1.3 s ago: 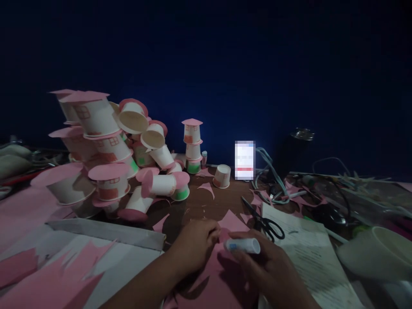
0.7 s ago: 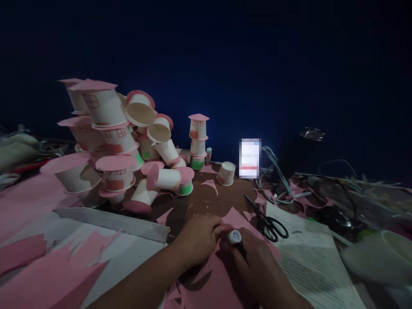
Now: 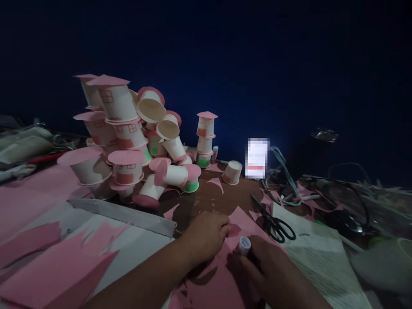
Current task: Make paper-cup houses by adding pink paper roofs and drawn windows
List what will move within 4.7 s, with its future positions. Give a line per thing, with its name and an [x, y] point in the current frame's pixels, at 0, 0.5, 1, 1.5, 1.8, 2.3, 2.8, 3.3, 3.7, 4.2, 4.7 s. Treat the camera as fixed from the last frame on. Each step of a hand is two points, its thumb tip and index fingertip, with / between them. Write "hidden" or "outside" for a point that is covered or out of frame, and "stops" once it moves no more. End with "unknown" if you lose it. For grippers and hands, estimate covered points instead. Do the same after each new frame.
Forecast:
white glue stick: [243, 246] [240, 242] [247, 265] [251, 239] [237, 232] [245, 252] [241, 243] [261, 229] [254, 236] [243, 250] [260, 258]
right hand: [240, 252]/[245, 261] [237, 243]/[231, 242] [248, 264]/[236, 266] [244, 242]/[242, 247] [235, 237]/[231, 240] [241, 255]/[245, 265] [236, 247]/[236, 253] [257, 224]/[259, 242] [244, 235]/[247, 235] [243, 250]/[245, 256] [257, 257]/[263, 263]

